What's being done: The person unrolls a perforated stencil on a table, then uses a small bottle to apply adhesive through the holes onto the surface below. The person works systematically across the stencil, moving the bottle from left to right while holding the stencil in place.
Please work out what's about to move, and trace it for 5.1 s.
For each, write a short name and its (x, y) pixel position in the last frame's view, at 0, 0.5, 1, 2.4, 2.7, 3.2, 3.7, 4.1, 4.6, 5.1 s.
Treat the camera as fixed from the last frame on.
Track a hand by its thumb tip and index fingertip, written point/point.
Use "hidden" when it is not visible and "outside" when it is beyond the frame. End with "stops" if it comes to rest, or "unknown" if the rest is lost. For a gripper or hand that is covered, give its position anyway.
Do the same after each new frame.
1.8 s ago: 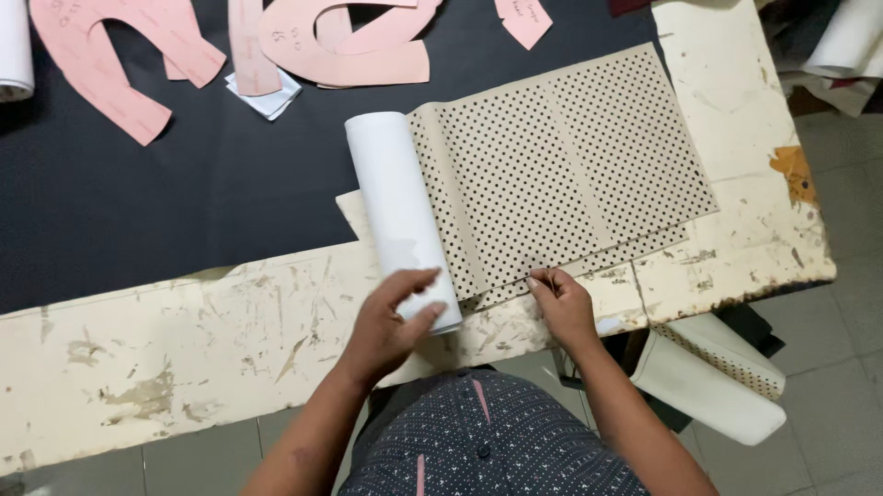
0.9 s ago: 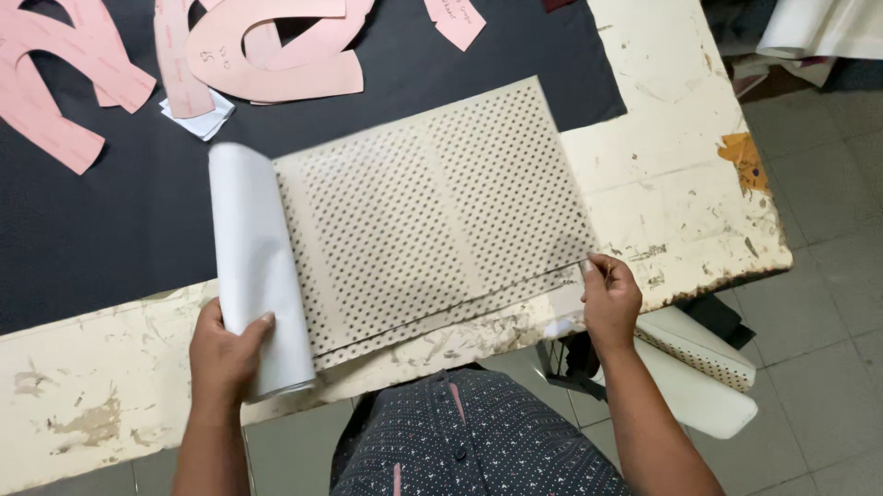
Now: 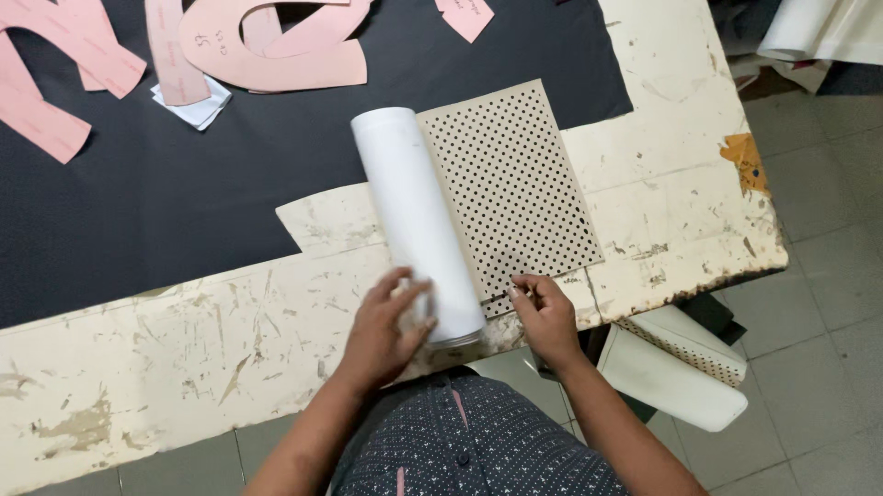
white-backed dotted beige roll: (462, 214) (479, 196) (522, 184) (799, 375) (678, 318) (668, 327) (664, 331) (692, 325) stops
thin gold marking pen: (533, 295) hidden hidden hidden hidden hidden hidden hidden (397, 272) (365, 259)
left hand: (438, 323)/(435, 287) (504, 419)/(531, 400) outside (392, 285)/(390, 282) (389, 285)/(387, 282) (397, 281)/(393, 278) (405, 280)/(403, 274) (408, 295)/(403, 281) (194, 267)/(192, 258) outside
right hand: (516, 290)/(517, 280) (452, 308)/(487, 249) (558, 259)/(580, 235) (727, 403)/(771, 415) (628, 351)/(676, 341) (627, 337)/(660, 347) (685, 342)/(704, 365) (652, 287)/(648, 273) (385, 274)/(386, 259) (356, 261)/(367, 251)

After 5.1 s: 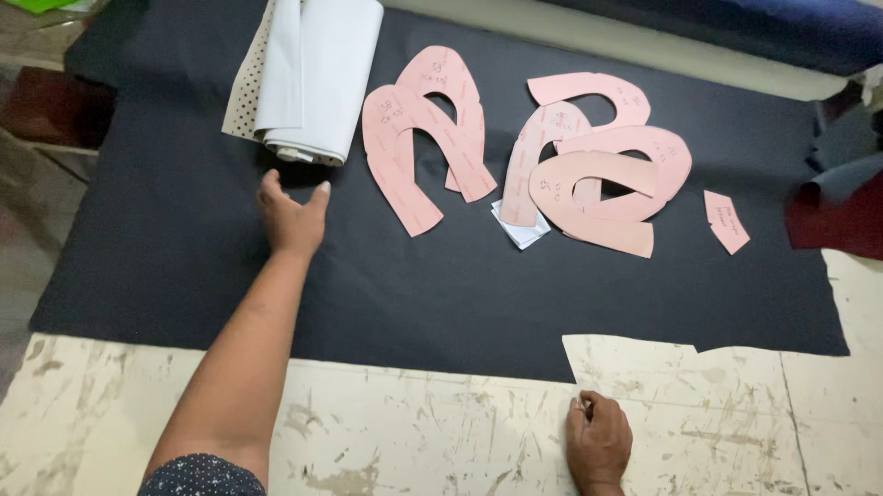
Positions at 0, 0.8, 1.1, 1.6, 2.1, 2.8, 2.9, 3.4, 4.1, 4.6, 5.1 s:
dotted beige sheet with white ends: (310, 76) (236, 140) (241, 257) (452, 371) (460, 361) (445, 361) (446, 365) (472, 371) (504, 377) (469, 337) (420, 360)
thin gold marking pen: (584, 405) (587, 409) (588, 405) (582, 402) (541, 447) (462, 478) (475, 478) hidden hidden hidden hidden
left hand: (332, 175)/(268, 154) (169, 208)/(178, 184) (195, 383)/(199, 355) (500, 480)/(479, 436) (458, 483)/(422, 420) (375, 456)/(350, 453) (357, 459)/(312, 447) (371, 421)/(314, 388) (360, 397)/(351, 391) (235, 414)/(221, 400) (253, 406)/(236, 389)
right hand: (576, 404)/(585, 397) (576, 407)/(588, 399) (573, 400)/(583, 393) (564, 398)/(574, 387) (513, 449)/(550, 407) (441, 476)/(444, 431) (462, 471)/(474, 436) (648, 474)/(674, 464) (687, 480)/(691, 462) (674, 444)/(675, 423) (616, 431)/(615, 426)

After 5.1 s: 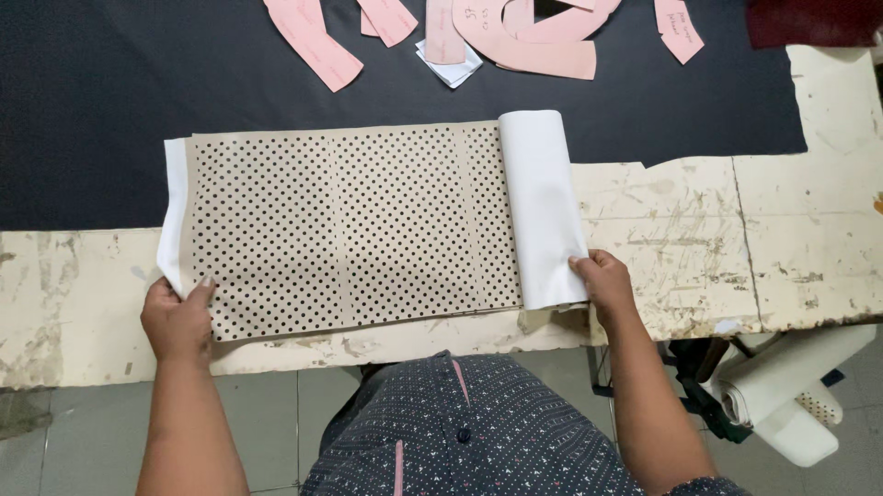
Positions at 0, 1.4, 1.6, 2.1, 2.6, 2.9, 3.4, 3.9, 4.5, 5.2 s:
dotted beige sheet with white ends: (379, 225) (499, 226) (499, 218) (467, 196) (445, 195) (490, 226) stops
small bottle with red label: hidden hidden hidden outside outside outside outside outside outside (133, 468)
thin gold marking pen: hidden (587, 257) (526, 226) (402, 118) (400, 107) (397, 117) stops
left hand: (211, 266)/(194, 256) (204, 275)/(178, 266) (213, 283)/(189, 279) (200, 280)/(186, 263) (151, 284)/(139, 271) outside outside outside outside (140, 495)/(151, 467)
right hand: (574, 260)/(576, 258) (577, 257)/(581, 249) (523, 235)/(526, 220) (404, 122)/(416, 111) (408, 110)/(416, 97) (359, 142)/(368, 135) outside outside outside (220, 466)/(220, 450)

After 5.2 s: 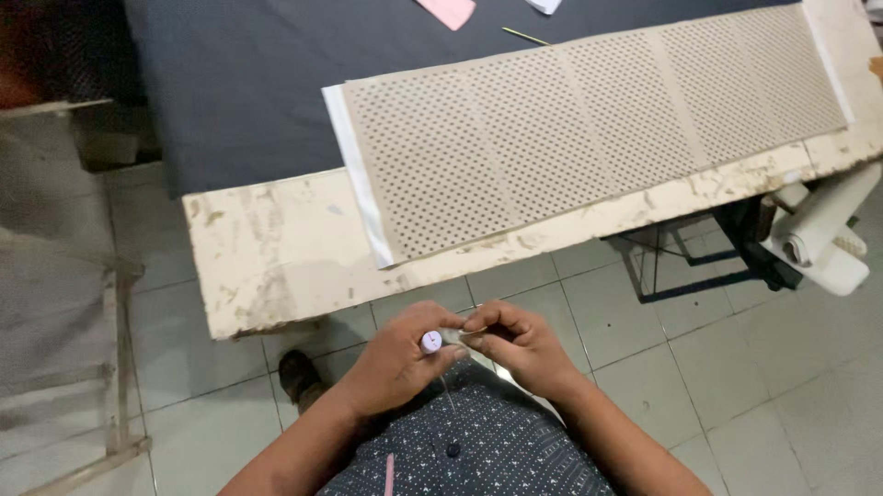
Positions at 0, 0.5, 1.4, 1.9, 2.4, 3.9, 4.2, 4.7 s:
small bottle with red label: (432, 342) (512, 291) (516, 205) (444, 213) (407, 228) (411, 213) (415, 222) (413, 207)
small white cloth scrap: (466, 332) (583, 282) (562, 168) (502, 181) (453, 191) (443, 160) stops
left hand: (460, 351)/(454, 332) (542, 302)/(533, 296) (541, 198)/(539, 194) (475, 208)/(476, 213) (430, 225)/(431, 223) (436, 204)/(444, 185) (442, 212)/(440, 188) (438, 196)/(438, 181)
right hand: (476, 344)/(470, 332) (564, 304)/(560, 278) (545, 215)/(537, 205) (510, 209)/(505, 212) (458, 238)/(455, 219) (453, 204)/(453, 198) (450, 203)/(452, 190) (455, 207)/(453, 203)

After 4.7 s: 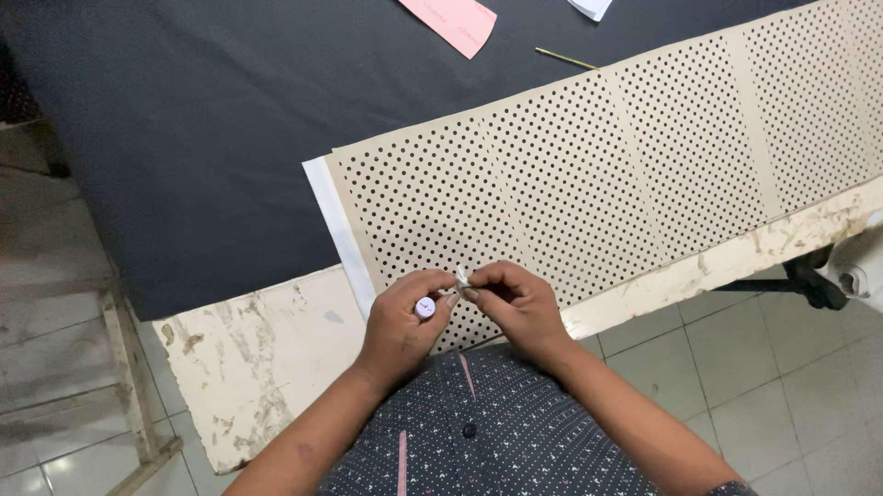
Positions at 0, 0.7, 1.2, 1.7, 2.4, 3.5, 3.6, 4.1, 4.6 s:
small bottle with red label: (425, 307) (416, 299) (418, 298) (420, 304) (434, 287) (443, 281) (443, 280) (327, 222) (326, 219)
small white cloth scrap: (459, 281) (454, 291) (477, 285) (476, 281) (471, 287) (466, 289) (467, 287) (490, 231) (475, 199)
left hand: (455, 301)/(454, 276) (447, 296)/(445, 287) (453, 300)/(425, 295) (431, 314)/(416, 284) (447, 310)/(437, 270) (434, 301)/(442, 266) (436, 299)/(442, 265) (359, 230)/(325, 200) (353, 223)/(318, 191)
right hand: (474, 294)/(471, 285) (467, 303)/(461, 293) (479, 292)/(474, 288) (485, 290)/(478, 282) (478, 289)/(470, 281) (470, 288)/(460, 279) (472, 288)/(462, 280) (491, 235)/(490, 225) (470, 200)/(474, 194)

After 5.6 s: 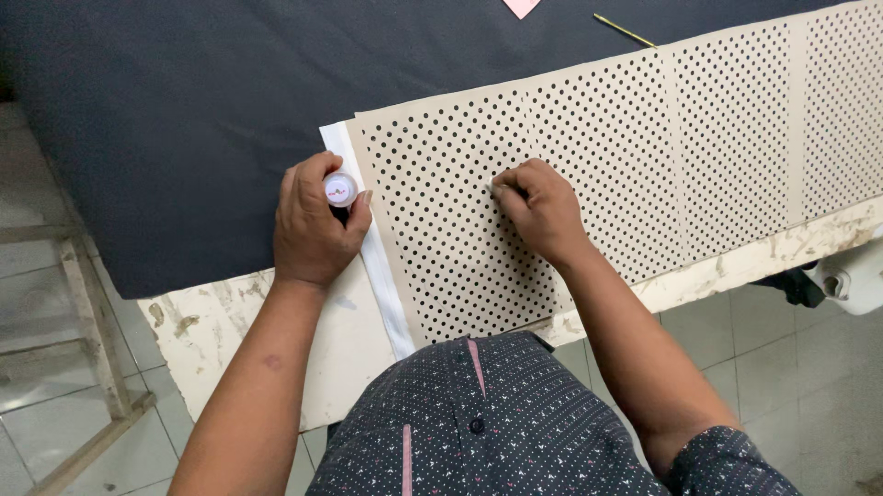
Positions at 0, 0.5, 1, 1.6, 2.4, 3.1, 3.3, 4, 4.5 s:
small white cloth scrap: (494, 189) (529, 183) (496, 183) (489, 186) (488, 171) (508, 195) (503, 190) (501, 199) (514, 211)
right hand: (498, 183)/(498, 180) (529, 182)/(524, 175) (498, 183)/(501, 177) (495, 182)/(499, 178) (487, 163)/(492, 163) (507, 195)/(511, 191) (499, 192)/(505, 187) (500, 191)/(505, 190) (513, 208)/(517, 203)

